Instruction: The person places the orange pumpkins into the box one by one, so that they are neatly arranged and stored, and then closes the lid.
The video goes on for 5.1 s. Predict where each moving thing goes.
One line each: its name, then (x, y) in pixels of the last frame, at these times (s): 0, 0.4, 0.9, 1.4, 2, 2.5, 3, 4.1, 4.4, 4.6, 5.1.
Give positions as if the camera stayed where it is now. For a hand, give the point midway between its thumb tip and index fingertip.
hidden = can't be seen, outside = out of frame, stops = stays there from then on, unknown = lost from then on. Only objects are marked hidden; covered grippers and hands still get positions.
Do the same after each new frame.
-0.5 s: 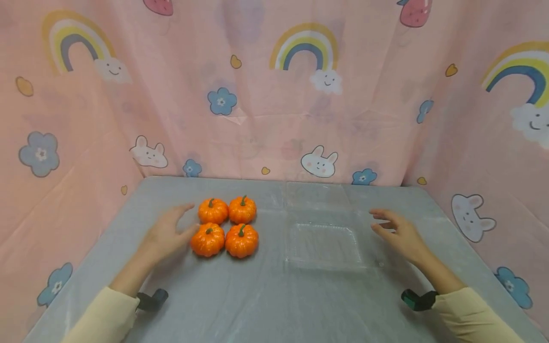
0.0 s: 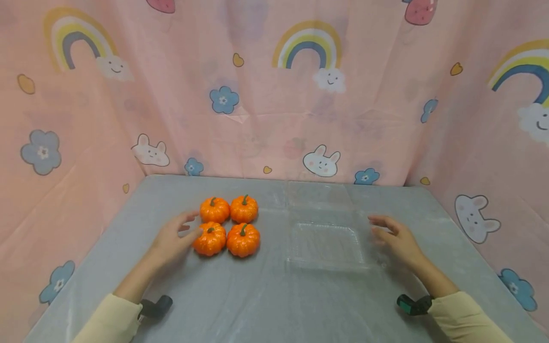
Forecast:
small orange pumpkin: (209, 239) (209, 239) (210, 239) (209, 239) (207, 236) (211, 225) (233, 217) (282, 216) (296, 218) (305, 219) (325, 228)
left hand: (210, 220) (214, 226) (217, 229) (217, 232) (214, 229) (218, 218) (240, 211) (288, 210) (303, 211) (311, 213) (331, 222)

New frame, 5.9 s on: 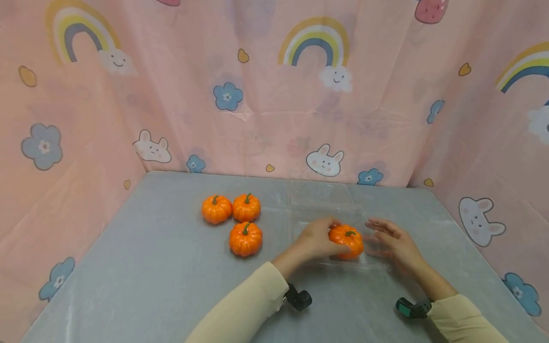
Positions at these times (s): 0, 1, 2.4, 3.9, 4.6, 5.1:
left hand: (353, 236) (358, 243) (354, 238) (286, 212) (260, 219) (256, 229)

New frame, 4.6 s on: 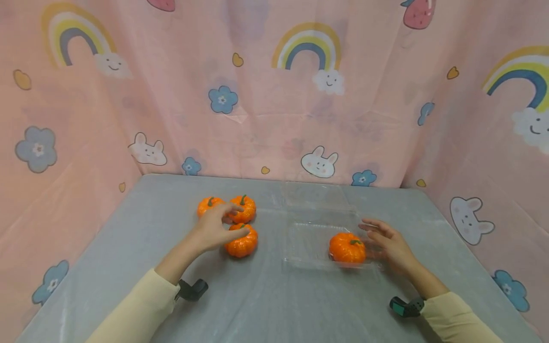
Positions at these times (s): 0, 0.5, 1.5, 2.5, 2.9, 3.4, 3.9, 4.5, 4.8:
small orange pumpkin: (241, 242) (241, 242) (241, 241) (247, 234) (257, 231) (276, 228) (295, 229) (313, 237) (317, 242)
left hand: (254, 220) (250, 230) (249, 235) (254, 228) (264, 225) (283, 222) (302, 223) (321, 232) (324, 237)

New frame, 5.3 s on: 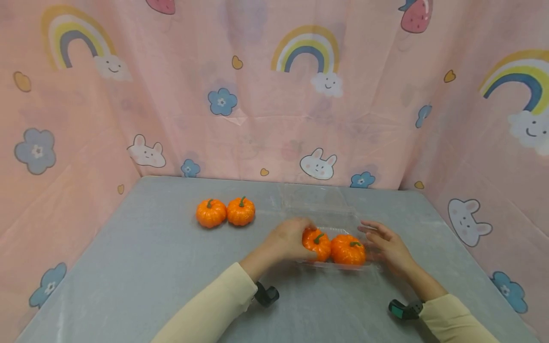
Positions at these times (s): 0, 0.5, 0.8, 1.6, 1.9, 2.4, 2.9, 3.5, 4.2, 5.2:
left hand: (324, 242) (322, 244) (321, 245) (321, 243) (326, 232) (325, 224) (310, 213) (280, 199) (246, 192) (215, 200)

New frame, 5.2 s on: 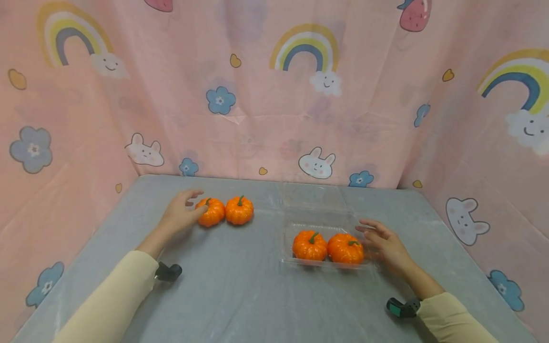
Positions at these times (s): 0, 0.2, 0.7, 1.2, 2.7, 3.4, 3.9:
small orange pumpkin: (210, 212) (210, 212) (210, 212) (211, 213) (219, 194) (257, 191) (285, 197)
left hand: (214, 199) (213, 200) (214, 201) (213, 203) (223, 185) (261, 181) (289, 188)

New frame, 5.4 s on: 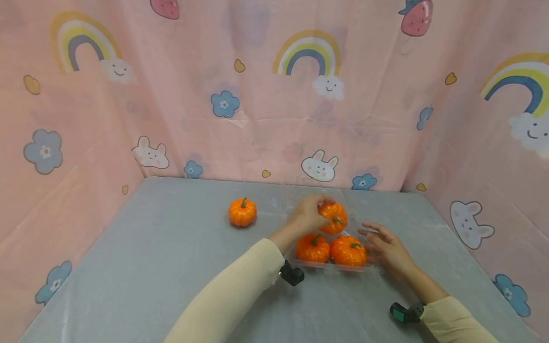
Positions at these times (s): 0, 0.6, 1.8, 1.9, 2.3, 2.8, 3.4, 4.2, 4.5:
left hand: (339, 212) (343, 215) (342, 213) (342, 213) (343, 210) (342, 213) (340, 214) (334, 213) (324, 207)

